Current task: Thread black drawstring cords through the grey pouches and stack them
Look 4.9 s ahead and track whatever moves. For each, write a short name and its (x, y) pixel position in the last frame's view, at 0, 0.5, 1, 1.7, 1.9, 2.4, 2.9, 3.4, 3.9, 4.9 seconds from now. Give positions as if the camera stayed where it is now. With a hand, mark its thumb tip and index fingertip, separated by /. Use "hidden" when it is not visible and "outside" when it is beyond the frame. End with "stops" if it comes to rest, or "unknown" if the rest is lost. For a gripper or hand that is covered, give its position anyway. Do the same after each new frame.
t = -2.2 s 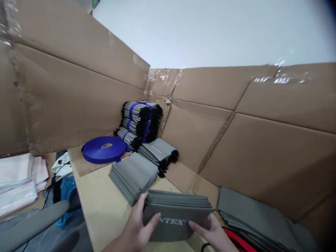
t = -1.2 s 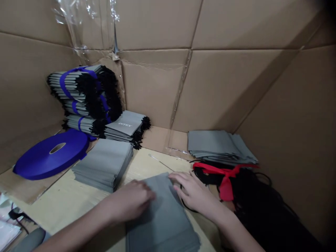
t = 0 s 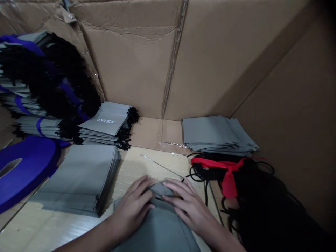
thin stack of grey pouches: (156, 224) (157, 227) (157, 238) (158, 236) (158, 236) (158, 233) (159, 236) (161, 239) (163, 238) (165, 234)
left hand: (151, 203)/(153, 202) (151, 203)/(161, 203) (149, 204)/(159, 208) (152, 208)/(154, 205) (150, 209)/(157, 196) (150, 208)/(158, 206) (154, 215)/(166, 204) (154, 217)/(164, 216) (155, 219)/(164, 214) (151, 223)/(164, 218)
right hand: (173, 205)/(161, 197) (171, 201)/(163, 189) (175, 194)/(165, 184) (174, 202)/(166, 199) (174, 198)/(166, 187) (180, 196)/(170, 184) (179, 204)/(165, 194) (178, 209)/(168, 195) (179, 211)/(169, 208) (188, 202)/(176, 193)

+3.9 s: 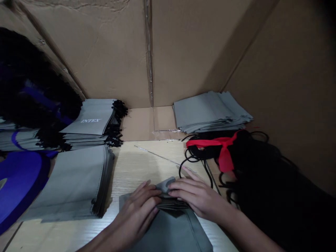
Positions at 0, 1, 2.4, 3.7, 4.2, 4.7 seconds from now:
thin stack of grey pouches: (165, 225) (167, 222) (163, 222) (155, 221) (56, 176) (73, 183)
left hand: (156, 209)/(164, 203) (152, 214)/(164, 207) (151, 204)/(154, 189) (116, 219)/(111, 228) (38, 206)/(54, 200) (59, 208)/(73, 199)
right hand: (179, 196)/(169, 195) (186, 186)/(173, 180) (188, 185)/(170, 171) unknown

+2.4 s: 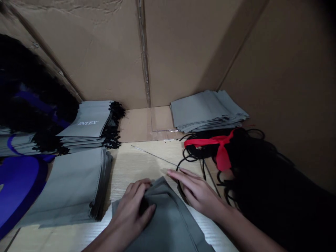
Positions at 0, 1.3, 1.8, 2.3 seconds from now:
thin stack of grey pouches: (162, 223) (152, 222) (52, 180) (70, 186)
left hand: (150, 205)/(153, 190) (113, 221)/(109, 231) (34, 211)/(51, 204) (57, 213)/(70, 203)

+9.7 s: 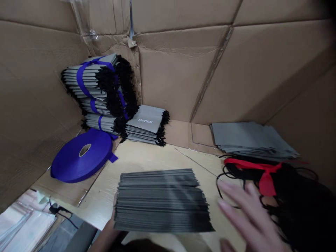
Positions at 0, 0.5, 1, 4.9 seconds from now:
thick stack of grey pouches: hidden (154, 198) (143, 203) (133, 163)
long metal threading needle: (195, 162) (195, 162) (195, 162) (212, 156)
black drawstring cord: (219, 182) (219, 182) (219, 182) (223, 192)
right hand: (209, 222)/(209, 197) (138, 251)/(139, 174) (156, 211)/(143, 174) (229, 174)/(228, 176)

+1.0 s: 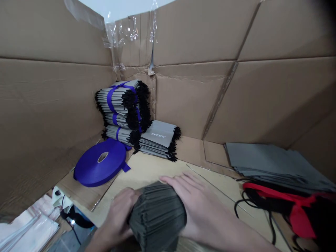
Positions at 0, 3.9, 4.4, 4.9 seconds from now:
thick stack of grey pouches: (158, 213) (145, 176) stops
long metal threading needle: (214, 186) (227, 179) (221, 185) (177, 181)
black drawstring cord: (239, 204) (243, 224) (243, 200) (228, 215)
right hand: (170, 223)/(159, 184) (248, 202)/(248, 205) (245, 213)/(236, 211) (205, 211)/(198, 209)

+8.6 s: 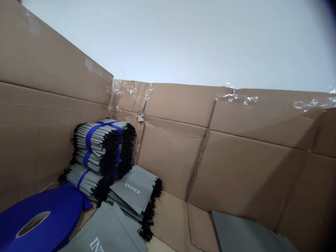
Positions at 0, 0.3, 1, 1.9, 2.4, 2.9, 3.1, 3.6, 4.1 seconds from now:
grey INTEX pouch: (102, 238) (102, 238) (102, 238) (102, 238) (102, 238) outside outside (116, 229) (112, 243)

